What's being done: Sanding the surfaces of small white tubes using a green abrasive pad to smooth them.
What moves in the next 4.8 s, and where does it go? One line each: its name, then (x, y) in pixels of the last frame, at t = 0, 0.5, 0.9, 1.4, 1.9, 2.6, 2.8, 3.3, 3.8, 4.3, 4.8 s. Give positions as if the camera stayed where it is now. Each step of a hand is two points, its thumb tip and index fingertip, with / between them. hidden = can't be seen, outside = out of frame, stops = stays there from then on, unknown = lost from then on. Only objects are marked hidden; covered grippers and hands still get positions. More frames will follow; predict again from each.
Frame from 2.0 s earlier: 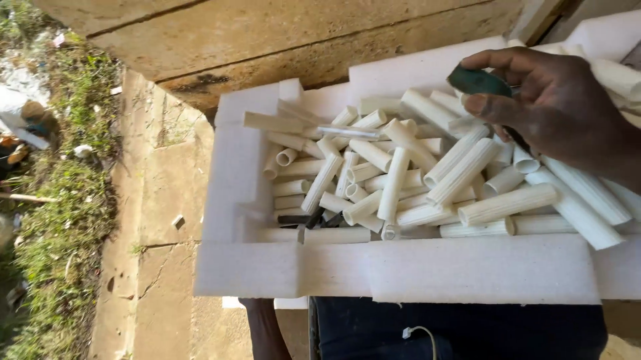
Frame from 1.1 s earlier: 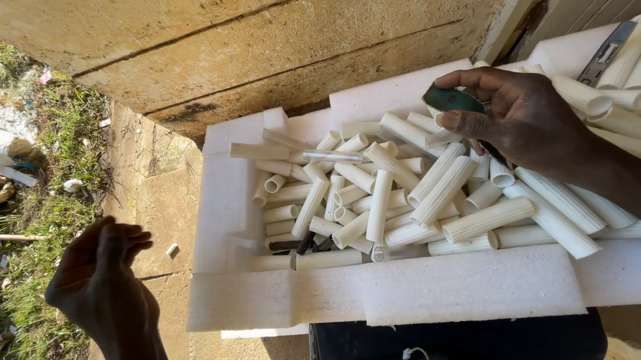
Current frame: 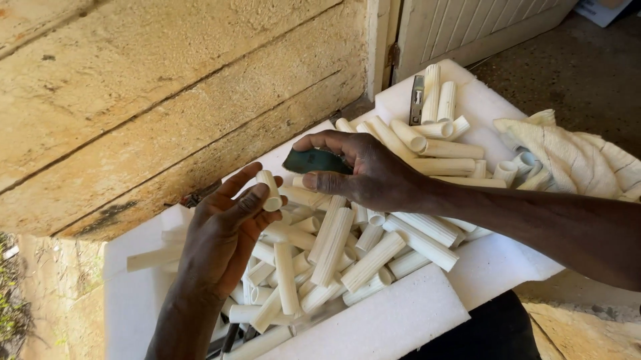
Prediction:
green abrasive pad: (317, 162) (310, 189) (305, 212) (315, 169) (306, 181) (310, 162) (307, 180) (312, 167) (298, 191) (309, 211) (307, 196)
short white ribbed tube: (268, 191) (284, 175) (277, 183) (287, 193) (281, 185) (281, 193) (281, 193) (278, 190) (277, 196) (279, 184) (271, 193)
left hand: (263, 190)/(266, 164) (293, 203)/(278, 159) (276, 217)/(265, 153) (295, 210)/(294, 168) (285, 205)/(295, 166) (290, 215)/(287, 174) (286, 209)/(287, 169) (289, 211)/(296, 164) (287, 200)/(304, 165) (304, 227)/(300, 174) (288, 212)/(298, 169)
right hand: (308, 182)/(295, 156) (304, 213)/(286, 176) (305, 236)/(275, 189) (308, 183)/(292, 160) (306, 203)/(283, 165) (312, 178)/(293, 150) (305, 195)/(281, 167) (305, 185)/(288, 159) (305, 211)/(280, 174) (307, 235)/(281, 201) (305, 218)/(279, 175)

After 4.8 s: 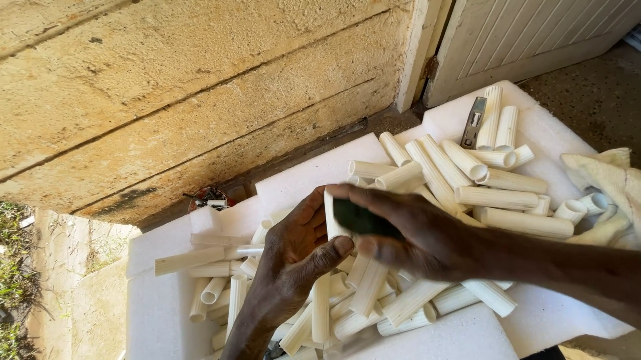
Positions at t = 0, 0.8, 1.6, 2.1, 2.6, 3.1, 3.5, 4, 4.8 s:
green abrasive pad: (363, 219) (366, 180) (356, 203) (365, 179) (355, 211) (360, 237) (358, 227) (356, 225) (353, 205)
short white ribbed tube: (335, 215) (339, 210) (348, 220) (340, 218) (347, 226) (338, 204) (333, 216) (330, 218) (343, 216)
left hand: (351, 239)/(355, 188) (349, 239)/(352, 177) (365, 243)/(362, 191) (357, 248)/(355, 188) (360, 236)/(365, 190) (361, 253)/(359, 201) (348, 247)/(347, 182) (351, 244)/(360, 191) (353, 229)/(367, 188)
right hand: (363, 244)/(331, 190) (372, 202)/(343, 159) (374, 223)/(338, 185) (364, 197)/(344, 160) (374, 237)/(336, 185) (357, 263)/(331, 208) (364, 254)/(330, 194) (359, 254)/(326, 197) (374, 225)/(332, 188)

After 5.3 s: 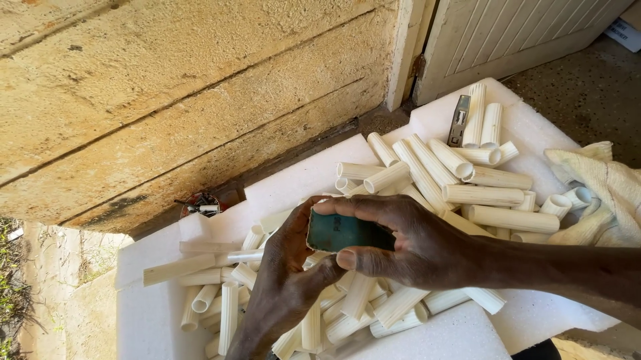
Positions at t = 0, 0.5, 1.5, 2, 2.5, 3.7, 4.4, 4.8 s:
green abrasive pad: (347, 233) (346, 227) (352, 234) (349, 208) (347, 201) (345, 204) (351, 189) (345, 194)
short white ribbed tube: (319, 205) (319, 221) (322, 200) (324, 221) (347, 229) (335, 225) (317, 219) (317, 222)
left hand: (351, 248)/(350, 201) (339, 242)/(346, 192) (339, 249)/(335, 187) (338, 249)/(337, 188) (371, 253)/(359, 197) (349, 245)/(348, 186) (326, 250)/(334, 184) (325, 254)/(340, 189)
right hand: (344, 258)/(319, 209) (351, 257)/(319, 195) (348, 260)/(320, 204) (347, 231)/(322, 184) (353, 223)/(330, 189) (352, 230)/(330, 190) (355, 213)/(335, 172) (357, 216)/(332, 175)

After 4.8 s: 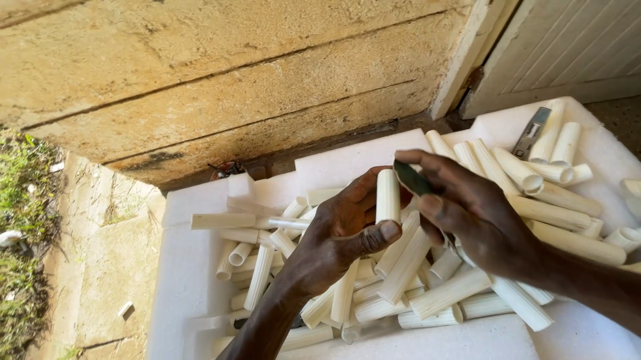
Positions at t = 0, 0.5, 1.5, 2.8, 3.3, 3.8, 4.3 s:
green abrasive pad: (412, 179) (405, 203) (417, 212) (413, 178) (408, 209) (411, 186) (409, 193)
short white ribbed tube: (388, 197) (391, 219) (385, 200) (383, 201) (379, 192) (397, 206) (376, 192)
left hand: (399, 227)/(411, 172) (407, 235)/(407, 197) (393, 233)/(395, 180) (392, 231)/(403, 176) (379, 218)/(394, 165) (409, 238)/(417, 186) (384, 224)/(398, 169)
right hand: (424, 201)/(399, 159) (407, 225)/(384, 181) (419, 246)/(400, 187) (420, 200)/(397, 158) (408, 242)/(391, 170) (419, 213)/(398, 162) (410, 219)/(388, 157)

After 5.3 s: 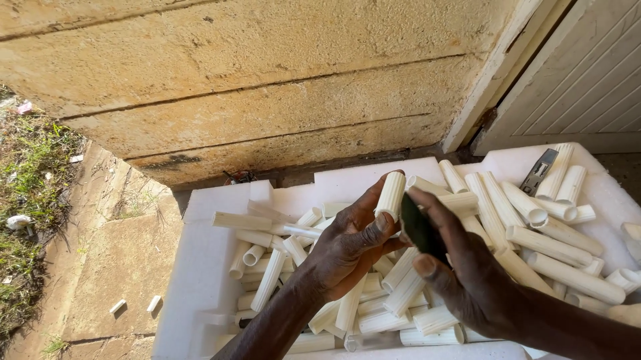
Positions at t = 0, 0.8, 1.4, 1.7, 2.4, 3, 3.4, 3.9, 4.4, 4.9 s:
green abrasive pad: (422, 228) (421, 226) (427, 194) (427, 189) (425, 197) (415, 207) (414, 210) (425, 199) (411, 229) (417, 211)
short white ribbed tube: (391, 196) (399, 215) (399, 212) (398, 204) outside hidden hidden hidden hidden hidden
long white ribbed tube: (268, 280) (268, 280) (268, 280) (268, 280) (268, 280) (268, 280) (268, 280) (330, 234) (389, 199) (392, 202)
left hand: (389, 219)/(407, 176) (423, 248)/(416, 203) (402, 238)/(423, 190) (404, 228)/(415, 181) outside outside (264, 284)/(252, 274) (343, 241)/(338, 194) (390, 163)/(401, 165) (378, 162)/(407, 163)
right hand: (420, 260)/(411, 191) (419, 249)/(404, 199) (427, 212)/(416, 170) (426, 209)/(418, 165) (430, 217)/(414, 179) (420, 225)/(405, 186) (419, 231)/(402, 192) (429, 219)/(406, 179) (406, 255)/(398, 197) (406, 232)/(410, 172)

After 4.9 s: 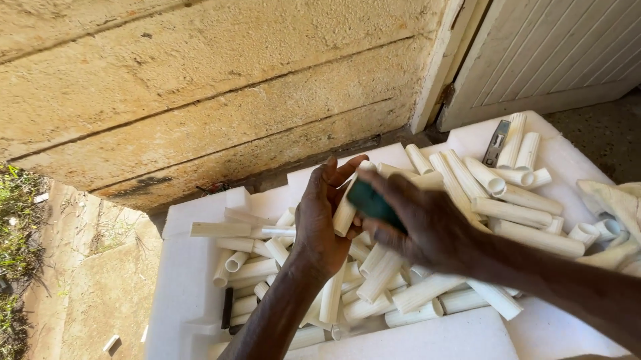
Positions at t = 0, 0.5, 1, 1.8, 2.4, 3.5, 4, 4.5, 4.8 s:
green abrasive pad: (375, 205) (396, 167) (359, 246) (384, 180) (364, 232) (368, 212) (382, 199) (372, 211) (370, 213)
left hand: (331, 162)/(360, 158) (331, 172)/(358, 158) (343, 180)/(362, 165) (341, 179)/(363, 174) (346, 178)/(358, 167) (335, 168)/(359, 173) (358, 180)/(372, 176) (313, 177)/(344, 150) (311, 170)/(339, 151)
right hand: (368, 227)/(361, 169) (387, 185)/(386, 139) (358, 276)/(351, 214) (373, 199)/(371, 162) (368, 258)/(352, 215) (365, 233)/(356, 187) (371, 217)/(363, 178) (364, 235)/(362, 184) (365, 236)/(355, 190)

